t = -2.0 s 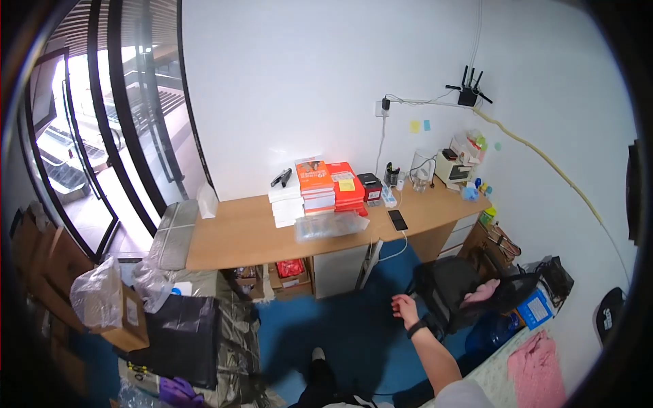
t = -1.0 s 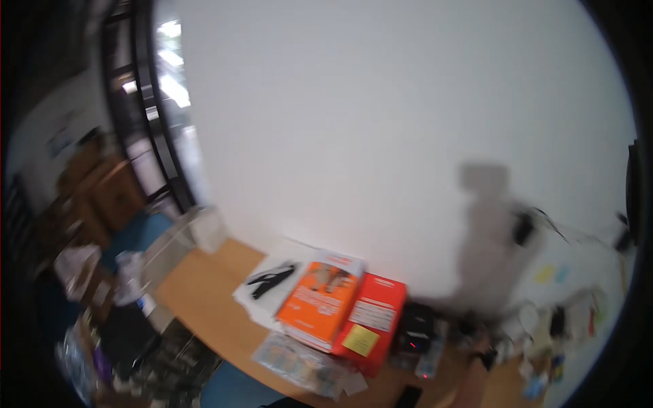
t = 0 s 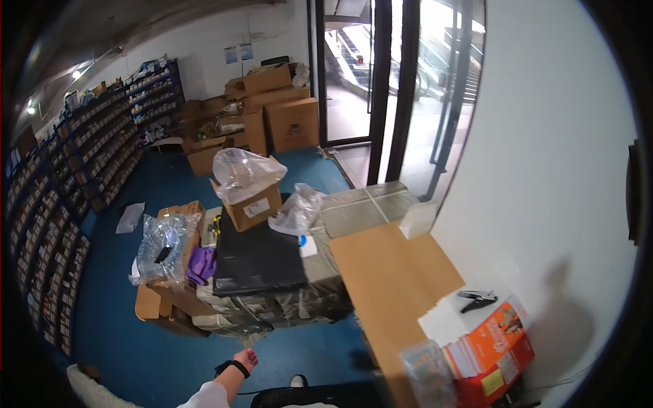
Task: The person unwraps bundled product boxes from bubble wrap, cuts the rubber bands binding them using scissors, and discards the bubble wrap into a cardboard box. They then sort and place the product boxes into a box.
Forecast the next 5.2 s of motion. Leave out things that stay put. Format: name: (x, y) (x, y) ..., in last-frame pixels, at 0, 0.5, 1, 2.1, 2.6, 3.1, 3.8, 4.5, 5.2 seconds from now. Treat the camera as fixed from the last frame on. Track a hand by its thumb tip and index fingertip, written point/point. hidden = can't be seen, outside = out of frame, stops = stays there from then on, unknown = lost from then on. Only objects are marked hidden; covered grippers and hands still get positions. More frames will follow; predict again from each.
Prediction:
small white label roll: hidden (304, 271) hidden (310, 248) stops
open cardboard box: (250, 201) (250, 201) (250, 201) (244, 187) (224, 195) (218, 208) (200, 204) (159, 161) (159, 161)
loose bubble wrap sheet: (246, 172) (246, 172) (246, 172) (323, 207) (291, 216) (273, 193) stops
large outer bubble wrap sheet: hidden hidden hidden (212, 196) (212, 196) (212, 196) (199, 184) (186, 187) (202, 179)
bundle of white, red and blue product boxes: hidden hidden hidden (215, 198) (215, 198) (215, 198) (205, 187) (194, 196) (205, 194)
left hand: (249, 351)/(249, 352) (213, 308)/(215, 306) (188, 275)/(189, 273) (228, 207)/(231, 198) (200, 218)/(203, 210) (205, 247)/(208, 237) (206, 240)/(203, 229) (164, 186)/(168, 195) (177, 188)/(165, 178)
right hand: (500, 400)/(516, 398) (308, 277)/(314, 264) (284, 191)/(296, 182) (337, 226)/(340, 222) (295, 226)/(302, 212) (248, 185)/(246, 180) (213, 179)/(218, 178) (210, 181)/(213, 183) (226, 178)/(224, 178)

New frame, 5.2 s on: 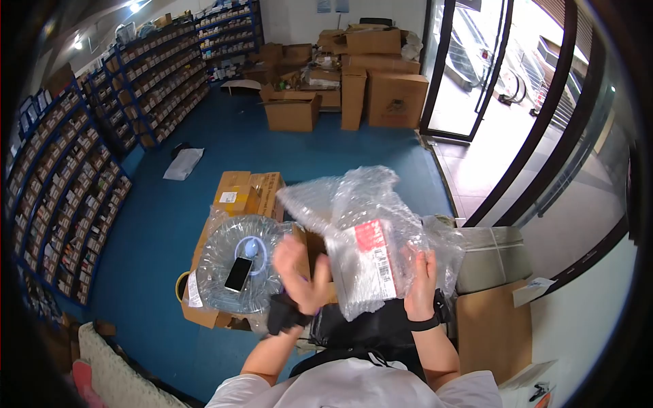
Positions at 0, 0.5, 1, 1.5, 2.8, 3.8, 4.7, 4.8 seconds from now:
open cardboard box: (318, 255) (318, 255) (318, 255) (318, 255) (318, 255) (318, 255) (328, 256) (334, 254)
large outer bubble wrap sheet: (365, 233) (379, 235) (376, 236) (368, 244) (364, 257) (357, 257) (408, 246) (408, 244)
bundle of white, red and blue product boxes: (367, 263) (373, 260) (369, 263) (369, 266) (367, 269) (363, 264) (378, 254) (383, 253)
left hand: (327, 264)/(303, 243) (361, 283)/(356, 277) (351, 282)/(352, 275) (341, 273)/(342, 270) (349, 280)/(349, 266) (357, 284)/(354, 269) (344, 276)/(344, 283) (347, 278)/(346, 274)
right hand: (421, 253)/(413, 249) (423, 260)/(419, 253) (416, 264)/(411, 265) (403, 271)/(408, 268) (374, 278)/(380, 277) (381, 271)/(387, 273) (445, 250)/(441, 254) (443, 252)/(443, 256)

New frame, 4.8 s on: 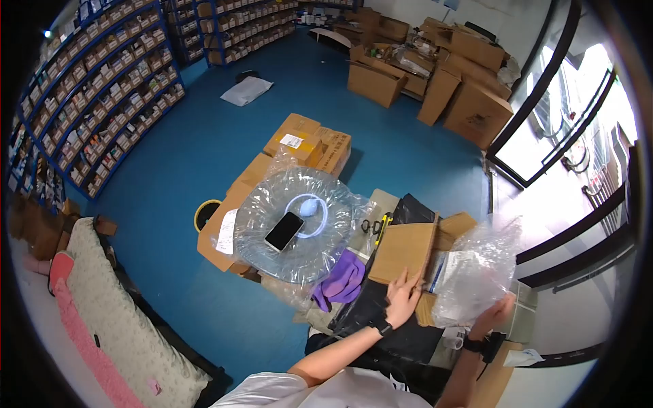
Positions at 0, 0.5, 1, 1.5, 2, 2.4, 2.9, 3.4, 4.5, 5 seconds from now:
open cardboard box: (428, 263) (410, 254) (410, 256) (418, 262) stops
large outer bubble wrap sheet: (477, 273) (439, 268) (442, 276) (448, 282) (442, 292) (447, 289) (447, 289) (441, 296) (434, 265) (476, 262)
bundle of white, red and blue product boxes: (454, 273) (451, 265) (454, 274) (462, 282) (455, 290) (456, 293) (456, 293) (456, 293) (441, 282) (444, 287)
black-handled scissors: (369, 230) (369, 230) (385, 243) (408, 263) (440, 291) (445, 314) (446, 317) (496, 324) hidden hidden
left hand: (415, 285)/(414, 281) (372, 233)/(372, 235) (366, 226)/(363, 227) (355, 240)/(350, 241) (422, 306)/(424, 304) (435, 316)/(436, 315) (430, 333)/(438, 324) (415, 343)/(411, 315) (406, 264)/(406, 260) (441, 266)/(453, 256)
right hand: (505, 296)/(500, 298) (465, 291)/(466, 292) (458, 306)/(461, 309) (462, 304)/(469, 307) (451, 316)/(458, 309) (455, 323)/(458, 319) (447, 323)/(452, 314) (488, 326)/(501, 314) (476, 259)/(477, 261) (533, 259)/(534, 261)

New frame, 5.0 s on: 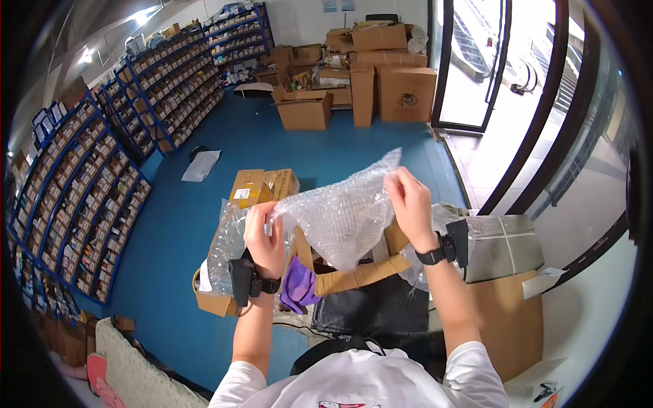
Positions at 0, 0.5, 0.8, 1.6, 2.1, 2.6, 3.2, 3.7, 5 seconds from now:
loose bubble wrap sheet: (439, 245) (472, 176) (457, 219) (443, 247) stops
large outer bubble wrap sheet: (342, 214) (419, 207) (444, 241) (443, 251) stops
small inner bubble wrap sheet: hidden hidden (361, 253) (349, 256) (377, 237) (366, 288) (369, 309) (389, 320) (383, 331)
bundle of white, red and blue product boxes: (350, 248) (357, 251) (361, 253) (349, 256) (376, 239) (366, 288) (371, 311) (392, 321) (385, 336)
left hand: (275, 223)/(275, 212) (367, 256)/(380, 246) (364, 235)/(366, 227) (375, 229)/(372, 233) (343, 244)/(354, 236) (337, 287)/(344, 282) (353, 313)/(358, 296) (367, 327)/(357, 314) (377, 329)/(366, 310)
right hand: (389, 184)/(396, 186) (522, 207)/(531, 198) (495, 251)/(503, 237) (465, 300)/(472, 286) (426, 267)/(416, 252) (386, 297)/(394, 285) (401, 320)/(407, 316) (401, 347)/(398, 345) (394, 320)/(398, 320)

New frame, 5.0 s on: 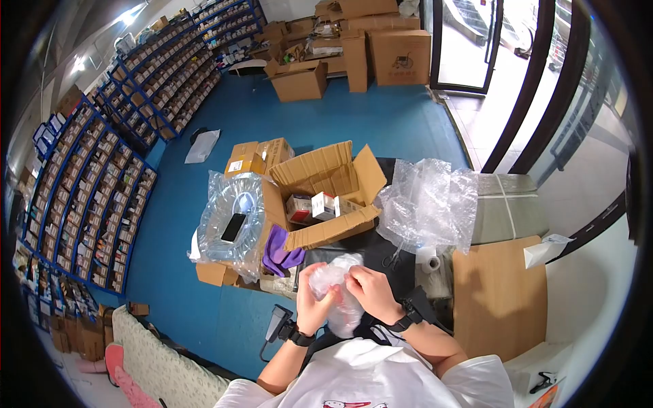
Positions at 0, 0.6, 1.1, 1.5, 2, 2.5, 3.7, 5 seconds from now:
small inner bubble wrap sheet: (339, 291) (341, 291) (332, 277) (327, 292) (350, 279) (343, 268) hidden (337, 273)
bundle of white, red and blue product boxes: (341, 296) (343, 298) (334, 288) (332, 300) (350, 285) (349, 270) hidden (346, 273)
black-handled scissors: (396, 253) (396, 253) (396, 253) (396, 253) (396, 253) (396, 253) (344, 298) (386, 253)
left hand: (331, 288)/(317, 265) (341, 295)/(326, 270) (335, 290)/(314, 272) (325, 294)/(313, 268) (325, 292)/(327, 274) (330, 288)/(329, 285) unknown
right hand: (348, 278)/(353, 279) (353, 277)/(355, 286) (344, 284)/(356, 280) (348, 293)/(353, 294) (348, 288)/(348, 285) (391, 263)/(400, 266) (341, 298)/(343, 310) (363, 272)/(368, 265)

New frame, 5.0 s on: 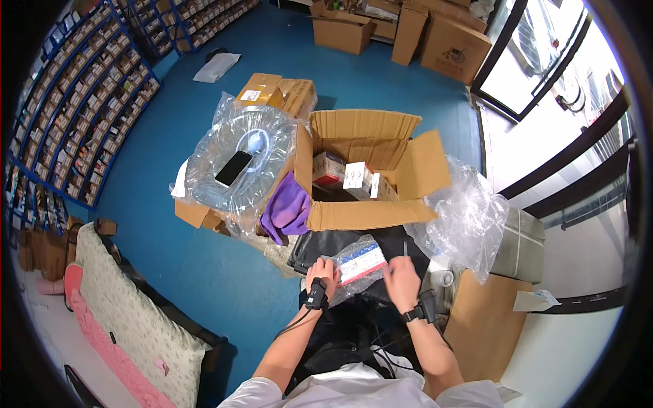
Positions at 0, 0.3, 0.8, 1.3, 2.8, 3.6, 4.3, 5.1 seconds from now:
small inner bubble wrap sheet: (357, 267) (354, 267) (345, 282) (365, 278) (400, 274) (461, 223) stops
bundle of white, red and blue product boxes: (360, 264) (359, 263) (359, 288) (396, 299) (496, 312) (497, 297) (324, 298) (372, 314)
black-handled scissors: (405, 253) (407, 255) (407, 255) (407, 255) (407, 255) (407, 255) (407, 259) (436, 369)
left hand: (336, 270)/(331, 266) (330, 272)/(328, 269) (321, 259)/(323, 269) (347, 259)/(356, 265) (398, 268)/(392, 272) (438, 274)/(438, 268) (324, 316)/(332, 282) (368, 356)/(358, 284)
right hand: (383, 272)/(392, 266) (352, 271)/(354, 267) (386, 284)/(391, 282) (450, 286)/(445, 274) (518, 320)/(527, 306) (512, 325)/(512, 312) (401, 273)/(412, 268) (459, 379)/(408, 390)

